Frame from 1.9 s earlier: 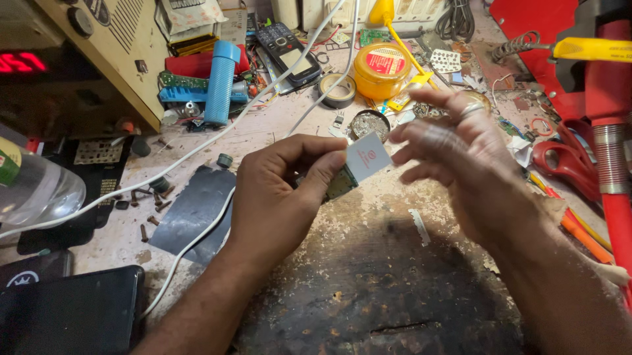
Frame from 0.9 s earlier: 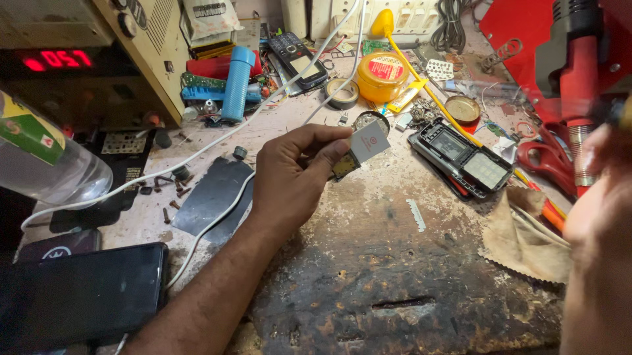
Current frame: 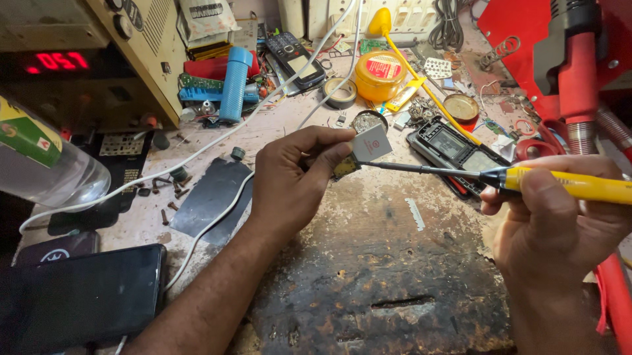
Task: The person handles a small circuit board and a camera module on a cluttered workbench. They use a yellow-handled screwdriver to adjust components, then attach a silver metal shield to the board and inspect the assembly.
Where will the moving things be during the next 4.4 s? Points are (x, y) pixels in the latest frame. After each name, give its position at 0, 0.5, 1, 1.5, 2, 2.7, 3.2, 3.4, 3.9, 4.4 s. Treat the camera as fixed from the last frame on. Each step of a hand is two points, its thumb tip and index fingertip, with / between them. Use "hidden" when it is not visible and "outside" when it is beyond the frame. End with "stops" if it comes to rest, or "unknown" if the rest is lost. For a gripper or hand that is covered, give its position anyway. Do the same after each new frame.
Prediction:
small green circuit board with silver-white panel: (358, 153) (357, 156) (356, 156) (352, 154) (346, 150) (351, 151) (366, 162) (367, 166) stops
yellow-handled soldering iron: (528, 179) (522, 182) (518, 180) (578, 223) (418, 324) (458, 350) (558, 252) (544, 236) (536, 229) (534, 227)
left hand: (347, 148)/(351, 135) (346, 151)/(351, 138) (344, 150)/(349, 137) (341, 145)/(346, 134) (331, 140)/(339, 130) (337, 142)/(343, 133) (354, 155)/(361, 145) (357, 159)/(364, 147) stops
right hand: (540, 172)/(541, 184) (534, 173)/(531, 180) (528, 171)/(524, 178) (594, 234)/(580, 236) (596, 321)/(580, 311) (595, 325)/(574, 306) (577, 265)/(555, 249) (567, 256)/(546, 240) (559, 242)/(537, 231) (557, 236)/(540, 230)

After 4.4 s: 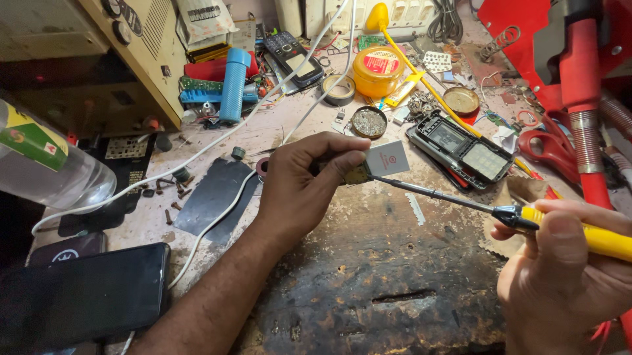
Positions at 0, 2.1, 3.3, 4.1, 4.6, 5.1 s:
small green circuit board with silver-white panel: (370, 165) (358, 198) (364, 193) (370, 185) (374, 192) (375, 194)
yellow-handled soldering iron: (538, 219) (583, 14) (529, 40) stops
left hand: (359, 158)/(366, 146) (358, 228)/(354, 178) (362, 218)/(359, 174) (368, 185)/(369, 163) (374, 197)/(377, 174) (370, 202)/(377, 175)
right hand: (562, 227)/(546, 222) outside (525, 105)/(536, 90) (387, 215)/(373, 157) (399, 221)/(386, 171) (401, 220)/(388, 173)

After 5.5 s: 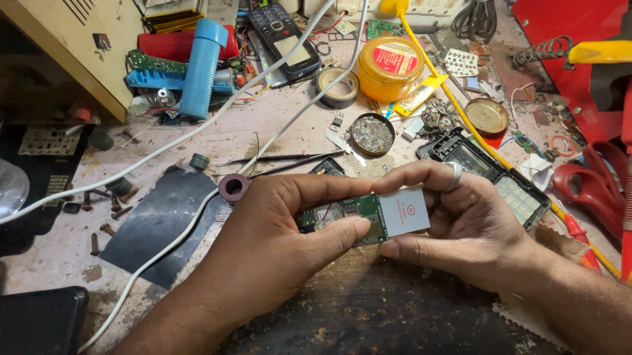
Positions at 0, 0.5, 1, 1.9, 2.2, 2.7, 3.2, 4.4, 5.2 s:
left hand: (363, 229)/(375, 192) (363, 231)/(375, 192) (363, 231)/(374, 193) (370, 229)/(378, 195) (369, 230)/(378, 196) (369, 231)/(377, 187) (376, 232)/(383, 214) (378, 235)/(379, 217) (378, 234)/(379, 212)
right hand: (396, 248)/(384, 191) (398, 247)/(385, 189) (398, 247)/(384, 191) (400, 239)/(385, 192) (400, 241)/(385, 196) (405, 221)/(395, 151) (410, 223)/(389, 170) (401, 221)/(389, 176) (416, 225)/(407, 167)

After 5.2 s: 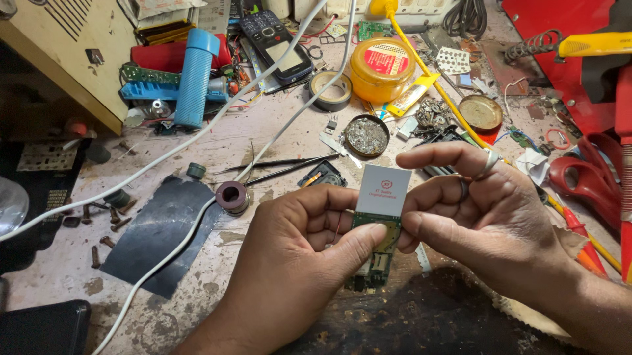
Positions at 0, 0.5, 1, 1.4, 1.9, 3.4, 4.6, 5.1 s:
small green circuit board with silver-white panel: (376, 221) (376, 221) (377, 222) (377, 222) (378, 221) (355, 213) (350, 208) (364, 274)
white and orange toothbrush: hidden hidden hidden hidden hidden outside outside (556, 248)
left hand: (378, 235)/(378, 212) (380, 234)/(379, 212) (379, 234)/(383, 212) (378, 234)/(381, 210) (378, 236)/(382, 207) (354, 222)/(340, 197) (363, 223)/(338, 169) (310, 117)/(278, 57)
right hand: (415, 224)/(404, 166) (416, 224)/(403, 164) (418, 225)/(405, 165) (418, 223)/(405, 164) (418, 223)/(405, 165) (458, 197)/(450, 177) outside (538, 295)/(514, 252)

